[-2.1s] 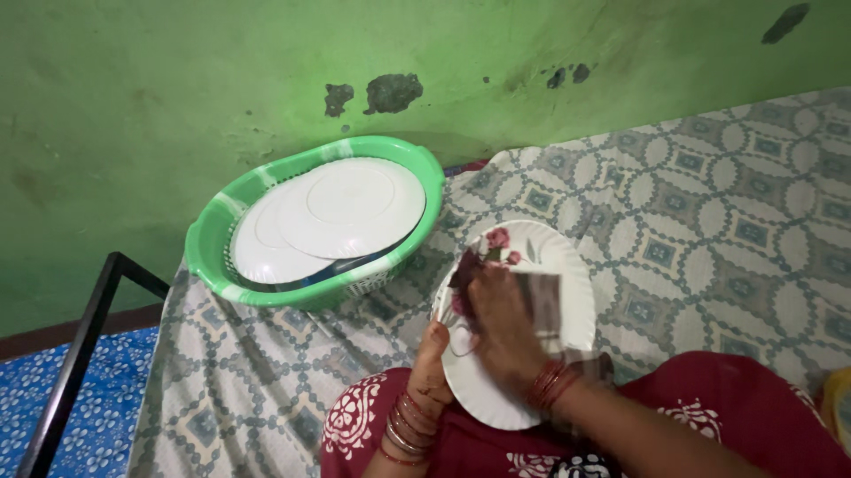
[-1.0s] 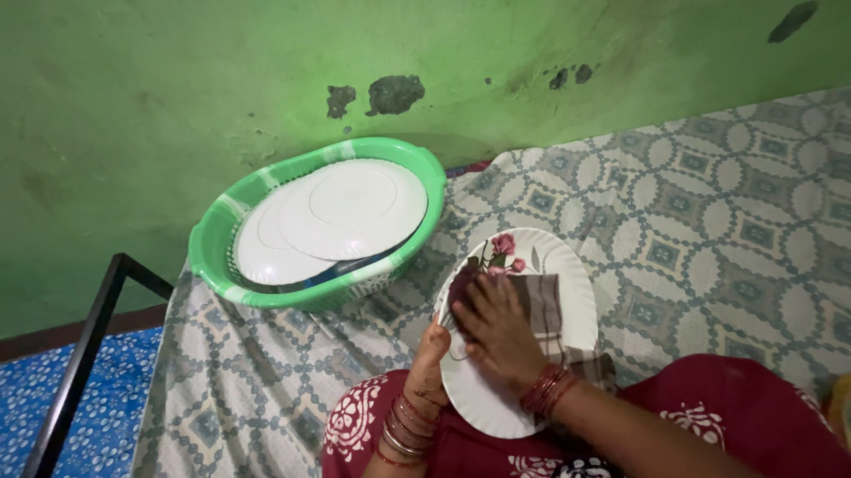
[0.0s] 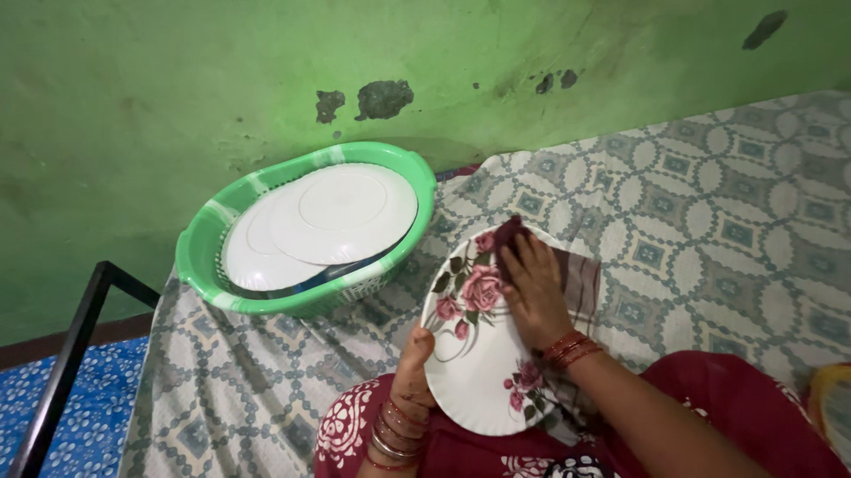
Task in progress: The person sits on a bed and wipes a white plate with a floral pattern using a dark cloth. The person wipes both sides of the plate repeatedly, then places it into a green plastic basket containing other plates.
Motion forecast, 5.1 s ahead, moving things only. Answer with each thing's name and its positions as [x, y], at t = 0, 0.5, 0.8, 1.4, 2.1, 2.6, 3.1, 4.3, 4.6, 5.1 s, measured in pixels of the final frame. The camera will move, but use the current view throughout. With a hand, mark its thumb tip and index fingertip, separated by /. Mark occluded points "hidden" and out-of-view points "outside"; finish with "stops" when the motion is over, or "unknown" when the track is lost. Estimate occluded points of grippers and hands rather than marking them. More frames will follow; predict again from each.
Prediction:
white plate with pink roses: [495, 329] [471, 308] [461, 301] [502, 338] [489, 310] [479, 256] [400, 194] [292, 230] stops
white plate with pink roses: hidden [564, 322] [564, 322] [564, 322] [564, 322] [564, 322] [564, 322] [564, 322] [564, 322] [519, 326]
dark maroon checked cloth: [556, 285] [497, 344] [524, 328] [507, 330] [571, 327] [505, 372] [525, 358] [591, 361] [587, 366] [550, 342]
left hand: [424, 330]/[456, 302] [396, 320]/[424, 307] [382, 322]/[418, 296] [418, 350]/[439, 328] [446, 329]/[450, 300] [467, 321]/[434, 265] [397, 252]/[438, 195] [339, 259]/[329, 219] [412, 261]/[411, 256] [447, 341]/[426, 325]
right hand: [506, 285]/[503, 247] [450, 386]/[427, 363] [497, 359]/[486, 349] [457, 367]/[431, 337] [571, 247]/[572, 239] [514, 303]/[504, 322] [502, 306]/[491, 294] [578, 303]/[577, 291] [579, 306]/[578, 293] [531, 357]/[519, 319]

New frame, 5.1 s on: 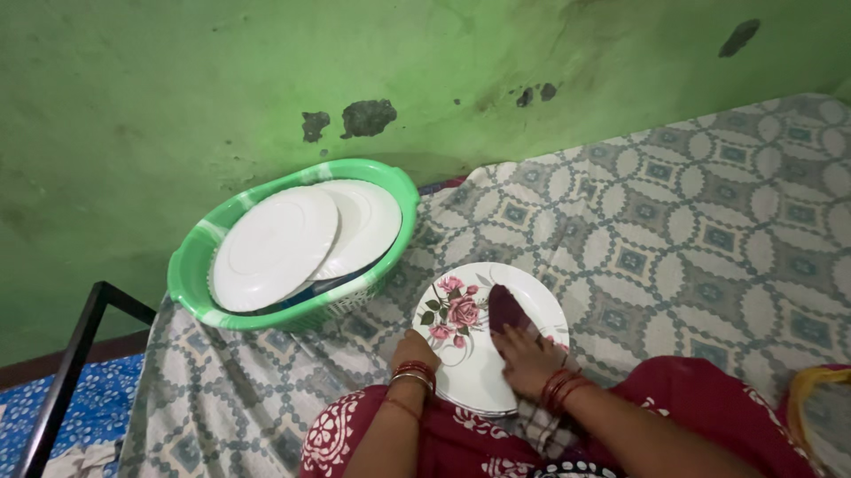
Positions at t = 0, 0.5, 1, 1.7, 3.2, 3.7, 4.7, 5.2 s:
white plate with pink roses: [489, 337] [481, 334] [478, 328] [470, 325] [473, 332] [464, 332] [468, 332] [472, 331]
dark maroon checked cloth: [527, 352] [509, 354] [483, 319] [503, 310] [479, 333] [540, 320] [554, 375] [514, 371]
left hand: [429, 353]/[409, 338] [414, 339]/[413, 329] [416, 337]/[413, 315] [410, 329]/[414, 316] [411, 329]/[412, 327] [412, 325]/[415, 321] [411, 327]/[414, 311] [411, 326]/[416, 314]
right hand: [508, 367]/[497, 330] [484, 354]/[466, 332] [437, 331]/[432, 304] [459, 301]/[466, 269] [429, 344]/[419, 315] [494, 308]/[497, 277] [565, 407]/[523, 364] [466, 423]/[443, 383]

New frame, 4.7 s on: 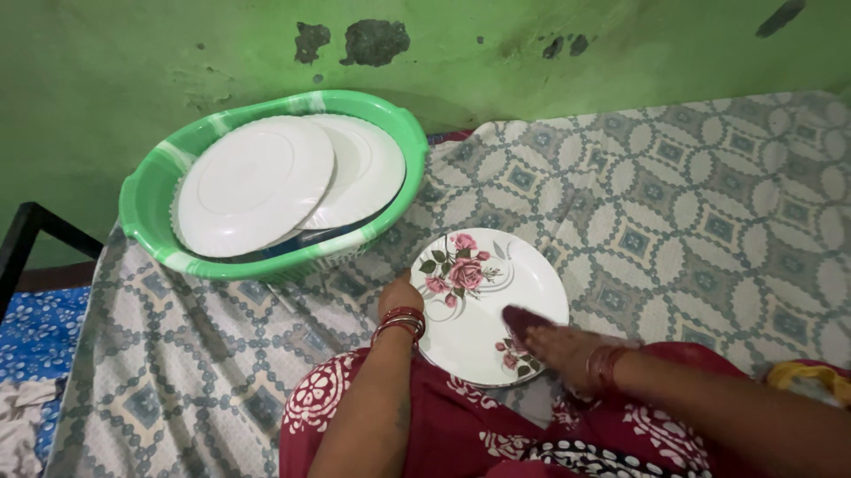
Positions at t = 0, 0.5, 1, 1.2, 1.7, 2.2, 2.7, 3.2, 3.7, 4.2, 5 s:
white plate with pink roses: [488, 307] [490, 307] [492, 307] [489, 308] [488, 310] [488, 310] [482, 305] [482, 302] [508, 311] [507, 301] [476, 281]
dark maroon checked cloth: [556, 353] [520, 348] [496, 287] [536, 300] [489, 277] [551, 316] [532, 311] [512, 324] [555, 274] [539, 275] [491, 338]
left hand: [405, 289]/[409, 271] [405, 287]/[410, 275] [406, 290]/[410, 283] [404, 289]/[409, 274] [402, 291]/[406, 273] [405, 289]/[409, 276] [417, 280]/[407, 270] [398, 263]/[415, 263] [420, 279]/[433, 269] [403, 276]/[428, 271] [351, 275]/[399, 269]
right hand: [564, 386]/[524, 339] [466, 397]/[443, 354] [443, 273]/[447, 239] [487, 266]/[507, 236] [435, 277]/[436, 242] [511, 308]/[518, 271] [482, 320]/[486, 281] [453, 337]/[446, 293] [499, 258]/[505, 206] [467, 267]/[465, 219] [409, 372]/[398, 316]

